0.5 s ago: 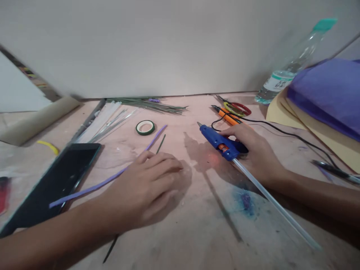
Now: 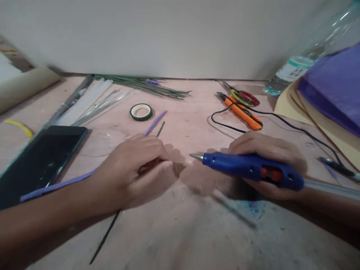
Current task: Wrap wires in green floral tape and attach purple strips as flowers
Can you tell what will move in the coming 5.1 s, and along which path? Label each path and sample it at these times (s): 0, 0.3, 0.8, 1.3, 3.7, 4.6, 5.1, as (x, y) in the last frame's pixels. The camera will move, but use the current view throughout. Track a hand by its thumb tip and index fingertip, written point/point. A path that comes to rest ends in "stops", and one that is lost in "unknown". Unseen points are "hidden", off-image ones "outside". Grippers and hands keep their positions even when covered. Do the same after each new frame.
blue hot glue gun: (252, 168) (252, 206) (246, 210) (239, 184) (227, 191) (223, 192) (228, 190)
left hand: (169, 160)/(165, 172) (168, 158)/(149, 177) (170, 166)/(159, 178) (168, 164)/(163, 179) (161, 247)/(169, 250) (163, 185)/(166, 195) (166, 186)/(167, 197)
right hand: (238, 175)/(232, 166) (245, 205)/(231, 193) (238, 199)/(226, 195) (226, 191)/(219, 176) (221, 188)/(214, 177) (219, 191)/(211, 181) (222, 190)/(215, 179)

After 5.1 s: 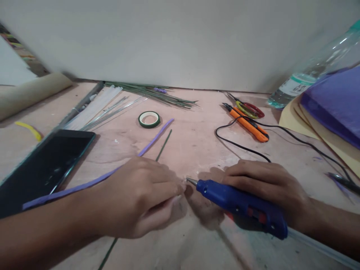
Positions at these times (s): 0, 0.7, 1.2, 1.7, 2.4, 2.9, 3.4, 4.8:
blue hot glue gun: (241, 205) (239, 200) (239, 199) (237, 197) (243, 181) (258, 192) (278, 205) (247, 197)
left hand: (176, 197)/(175, 210) (177, 190)/(173, 199) (175, 186)/(174, 195) (178, 187)/(173, 197) (171, 177)/(190, 177) (173, 185)/(180, 190) (167, 183)/(177, 195) (175, 160)/(169, 164)
right hand: (234, 205)/(225, 192) (228, 200)/(225, 188) (227, 200)/(225, 187) (228, 198)/(222, 187) (237, 182)/(227, 174) unknown

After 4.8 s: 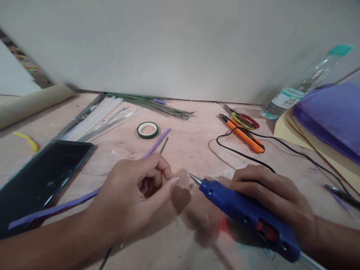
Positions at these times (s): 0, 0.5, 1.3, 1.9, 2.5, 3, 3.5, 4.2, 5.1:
blue hot glue gun: (246, 214) (246, 212) (245, 214) (246, 215) (253, 219) (264, 230) (269, 249) hidden (265, 244)
left hand: (173, 173)/(168, 177) (178, 181)/(177, 149) (183, 189)/(180, 196) (182, 187)/(175, 194) (185, 190)/(179, 190) (185, 195)/(189, 181) (186, 215)/(186, 221) (181, 193)/(181, 200) (181, 173)/(175, 180)
right hand: (236, 216)/(229, 191) (238, 211)/(229, 190) (233, 213)/(227, 191) (236, 216)/(230, 194) (244, 208)/(234, 197) (258, 220)/(235, 203) (282, 243)/(237, 217) unknown

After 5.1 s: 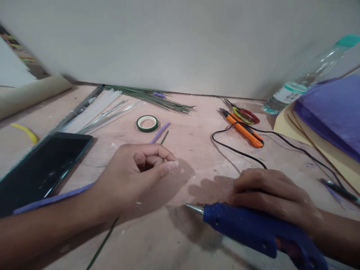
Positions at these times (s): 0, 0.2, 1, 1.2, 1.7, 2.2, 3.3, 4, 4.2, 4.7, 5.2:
blue hot glue gun: (259, 230) (258, 229) (250, 227) (250, 226) (248, 226) (245, 225) (242, 224) (244, 164) (248, 157) (253, 168) (253, 163)
left hand: (180, 164)/(173, 171) (180, 163)/(168, 170) (155, 128)/(159, 122) (177, 159)/(182, 140) (171, 171)/(168, 177) (169, 154)/(149, 155) (150, 117)/(119, 11) outside outside outside/(274, 236) (198, 225)/(207, 207)
right hand: (267, 224)/(233, 207) (259, 218)/(234, 206) (249, 221)/(228, 209) (253, 220)/(229, 210) (247, 223)/(226, 211) (244, 224)/(224, 208) (235, 219)/(221, 209) (232, 167)/(233, 162) (234, 162)/(233, 160) (234, 171)/(233, 171) (233, 168)/(229, 166)

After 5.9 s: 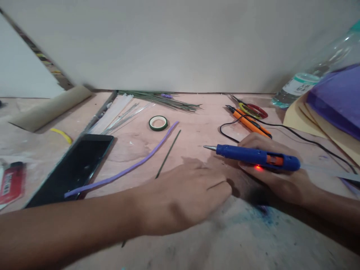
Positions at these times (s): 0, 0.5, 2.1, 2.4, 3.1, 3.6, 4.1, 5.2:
blue hot glue gun: (256, 157) (258, 152) (251, 166) (252, 173) (250, 164) (251, 156) (265, 151) (255, 165)
green floral wire: (158, 174) (158, 174) (158, 174) (158, 174) (145, 185) (165, 215) stops
purple paper strip: (128, 170) (128, 170) (128, 170) (128, 170) (128, 170) (128, 170) (189, 139) (156, 243)
left hand: (226, 198)/(216, 207) (175, 121)/(174, 123) unknown
right hand: (239, 163)/(239, 162) (239, 157)/(234, 153) (241, 170)/(237, 170) (242, 179)/(236, 174) (239, 171)/(237, 167) (243, 164)/(245, 163) (244, 161)/(247, 161) (216, 173)/(225, 174)

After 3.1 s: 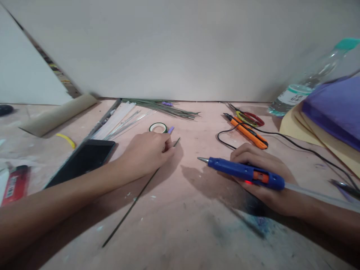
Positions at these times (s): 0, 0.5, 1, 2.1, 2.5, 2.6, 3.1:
blue hot glue gun: (245, 172) (246, 164) (259, 159) (248, 173) (248, 170) (253, 169) (273, 186)
green floral wire: (143, 191) (161, 221) stops
purple paper strip: (170, 130) (170, 130) (187, 146) (150, 247) (152, 243) (151, 241) (158, 232)
left hand: (171, 147)/(165, 154) (174, 152)/(166, 158) (177, 150)/(172, 159) (205, 191)/(200, 205) (208, 183)/(200, 203) (207, 179)/(198, 201) (204, 176)/(202, 193)
right hand: (235, 178)/(232, 174) (238, 171)/(241, 171) (239, 169)/(242, 168) (212, 180)/(221, 181) (217, 181)/(219, 176) (225, 180)/(226, 169) (249, 188)/(247, 185)

